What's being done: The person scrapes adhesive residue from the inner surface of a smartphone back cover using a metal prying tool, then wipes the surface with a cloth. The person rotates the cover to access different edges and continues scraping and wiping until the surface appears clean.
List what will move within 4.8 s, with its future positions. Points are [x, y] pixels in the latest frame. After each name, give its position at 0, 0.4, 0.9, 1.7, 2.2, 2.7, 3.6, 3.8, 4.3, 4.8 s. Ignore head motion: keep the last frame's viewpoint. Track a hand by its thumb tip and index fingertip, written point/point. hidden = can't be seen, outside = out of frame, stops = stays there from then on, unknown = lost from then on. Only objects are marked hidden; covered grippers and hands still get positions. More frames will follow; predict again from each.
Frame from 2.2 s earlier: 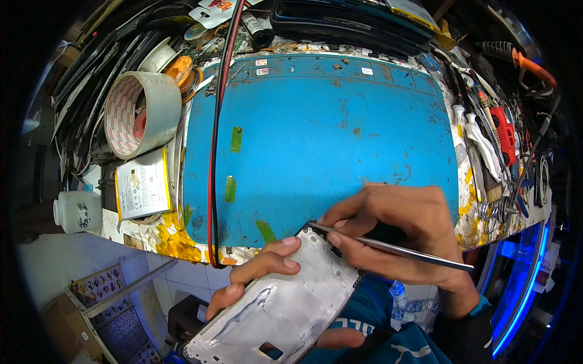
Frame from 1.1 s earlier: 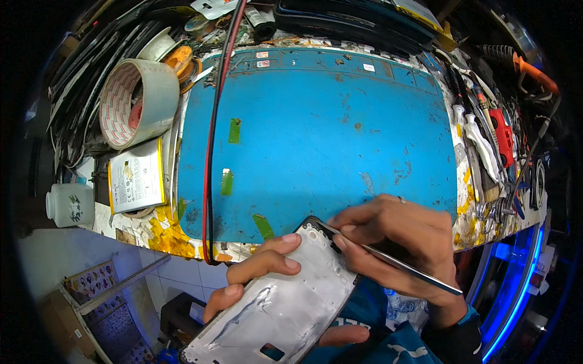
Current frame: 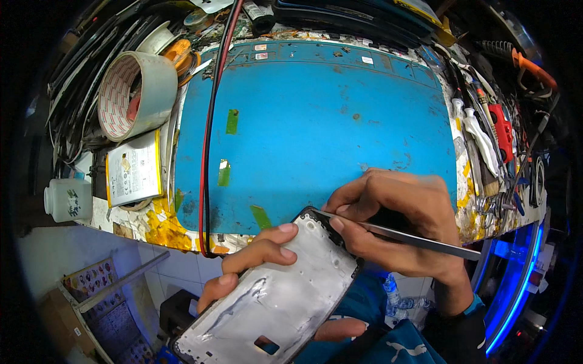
silver phone back cover with black rim: [273, 291] [256, 310] [231, 345] [228, 201] [211, 196] [201, 176] [205, 174] [206, 169] [215, 165] [217, 171]
tweezer-like metal prying tool: [397, 236] [444, 212] [442, 250] [440, 240] [437, 202] [435, 213] [437, 214] [436, 211] [433, 218] [436, 204]
left hand: [343, 337]/[272, 265] [339, 360]/[222, 285] outside/[222, 288] [123, 331]/[266, 95] outside/[279, 82] [110, 306]/[297, 86] [85, 308]/[281, 47] [77, 302]/[276, 51] [109, 317]/[268, 69] [110, 286]/[264, 81]
right hand: [349, 232]/[368, 231] [365, 213]/[361, 174] [415, 246]/[378, 191] [388, 250]/[393, 233] [362, 229]/[368, 220] [362, 227]/[368, 217] [362, 231]/[365, 224] [363, 235]/[365, 228] [360, 247]/[366, 240] [361, 220]/[366, 213]

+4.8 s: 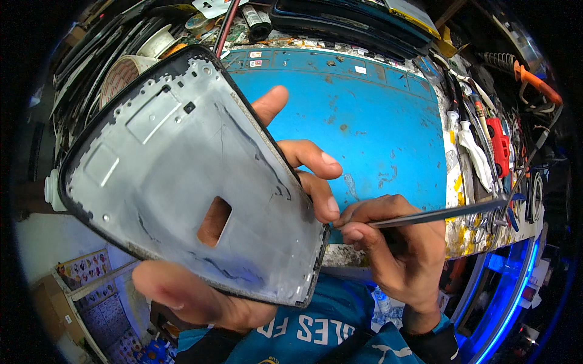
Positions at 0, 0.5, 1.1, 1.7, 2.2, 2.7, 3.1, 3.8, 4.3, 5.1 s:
silver phone back cover with black rim: [199, 177] [201, 178] [203, 173] [203, 174] [210, 175] [221, 206] [229, 248] [290, 288] [278, 229] [278, 224]
tweezer-like metal prying tool: [419, 217] [418, 218] [419, 210] [415, 201] [418, 201] [412, 252] [433, 228] [409, 320] [379, 288] [457, 276]
left hand: [100, 272]/[252, 91] [107, 275]/[252, 95] [85, 254]/[273, 80] [90, 273]/[267, 74] [99, 245]/[256, 94] [107, 223]/[240, 98] [101, 234]/[255, 114] outside/[197, 139] outside/[361, 298] [339, 304]/[325, 266]
right hand: [343, 230]/[348, 223] [342, 230]/[348, 226] [341, 227]/[346, 219] [351, 216]/[350, 215] [354, 217]/[356, 218] [364, 234]/[365, 212] [385, 250]/[399, 240] [366, 341]/[381, 321] [356, 302]/[351, 297] [391, 281]/[399, 259]

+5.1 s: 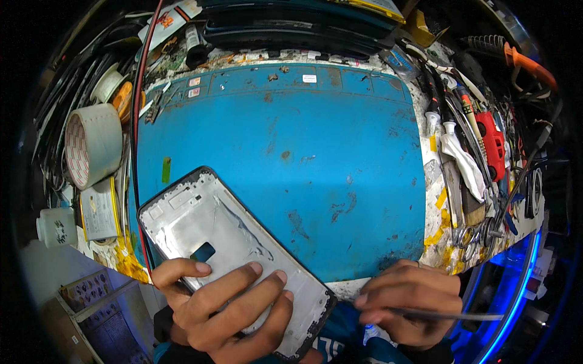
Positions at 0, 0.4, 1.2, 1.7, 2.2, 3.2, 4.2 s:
silver phone back cover with black rim: [235, 259] [235, 257] [239, 257] [240, 261] [239, 261] [240, 259] [248, 256]
tweezer-like metal prying tool: [433, 315] [422, 282] [425, 293] [389, 328] [383, 326] [374, 315] [343, 289]
left hand: [306, 335]/[282, 303] [308, 330]/[292, 301] [314, 331]/[283, 306] [314, 330]/[282, 305] [315, 332]/[284, 306] [325, 343]/[288, 305] [330, 349]/[293, 307]
right hand: [355, 318]/[362, 297] [348, 300]/[360, 286] [344, 300]/[362, 289] [352, 313]/[370, 310] [346, 308]/[362, 306] [328, 290]/[344, 294] [289, 253]/[300, 256]

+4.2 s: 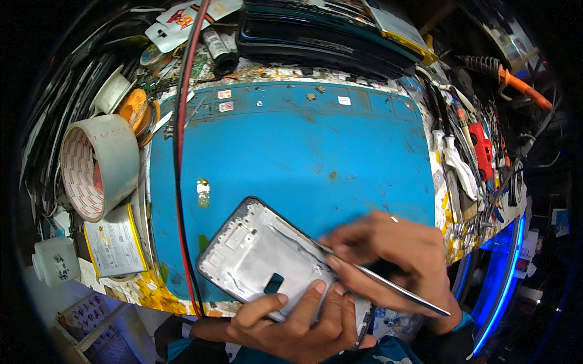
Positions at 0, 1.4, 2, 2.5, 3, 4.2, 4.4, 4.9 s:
silver phone back cover with black rim: [282, 268] [293, 264] [294, 261] [291, 262] [292, 262] [289, 263] [290, 287] [284, 290]
tweezer-like metal prying tool: [387, 284] [422, 312] [399, 255] [361, 234] [421, 304] [411, 298] [443, 323] [385, 275]
left hand: [370, 338]/[336, 308] [365, 330]/[340, 309] [370, 319]/[333, 299] [368, 320]/[333, 295] [371, 325]/[334, 299] [369, 327]/[329, 302] [359, 359]/[328, 330] outside/[322, 335]
right hand: [335, 262]/[348, 263] [378, 293]/[396, 298] [336, 248]/[359, 247] [298, 228]/[314, 218] [377, 292]/[392, 292] [362, 282]/[380, 276] [390, 327]/[400, 303] [334, 290]/[370, 263]

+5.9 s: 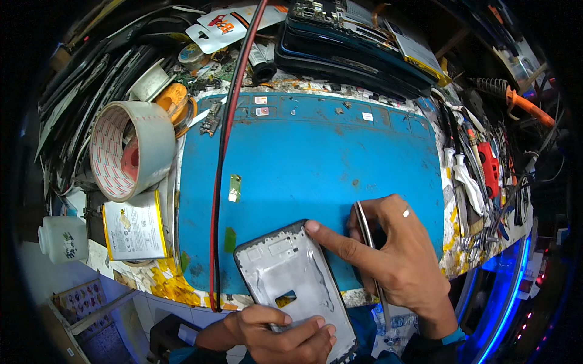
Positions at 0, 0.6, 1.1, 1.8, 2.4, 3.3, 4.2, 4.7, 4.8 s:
silver phone back cover with black rim: [293, 289] [288, 289] [336, 280] [326, 274] [330, 273] [333, 271] [331, 264] [340, 264] [335, 269]
tweezer-like metal prying tool: [373, 259] [402, 354] [455, 307] [464, 297] [460, 308] [470, 285] [447, 258] [350, 199] [338, 228]
left hand: outside/[326, 347] outside/[330, 343] [402, 324]/[384, 305] [385, 318]/[367, 300] [380, 309]/[368, 300] [393, 309]/[373, 294] [399, 308]/[379, 293] [399, 305]/[380, 292] [398, 304]/[380, 293]
right hand: [352, 263]/[324, 235] [376, 361]/[363, 358] [428, 303]/[444, 285] [404, 321]/[418, 300] [396, 327]/[410, 310] [419, 286]/[429, 279] [393, 261]/[398, 256] [308, 221]/[307, 213] [303, 245]/[297, 236]

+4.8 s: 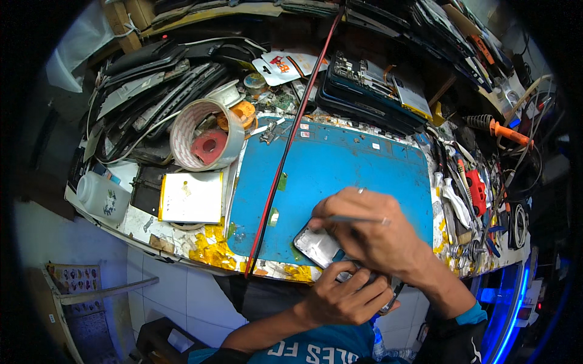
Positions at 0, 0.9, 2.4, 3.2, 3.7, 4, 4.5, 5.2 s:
silver phone back cover with black rim: [344, 262] [341, 256] [299, 254] [296, 266] [299, 268] [297, 268] [311, 261] [288, 263]
tweezer-like metal prying tool: [351, 219] [363, 224] hidden hidden hidden hidden hidden hidden
toothbrush with pink head: hidden hidden hidden [374, 300] [376, 296] [351, 322] [344, 323] [357, 329]
left hand: [395, 294]/[380, 284] [377, 308]/[354, 293] [206, 323]/[234, 161] [172, 265]/[301, 160] [191, 269]/[308, 172] [185, 272]/[297, 169] [194, 279]/[314, 163] [176, 300]/[285, 166]
right hand: [325, 227]/[322, 219] [417, 232]/[419, 234] [483, 161]/[486, 152] [366, 316]/[364, 310] [375, 309]/[376, 306] [350, 329]/[356, 321] [346, 335]/[351, 326] [348, 339]/[351, 325]

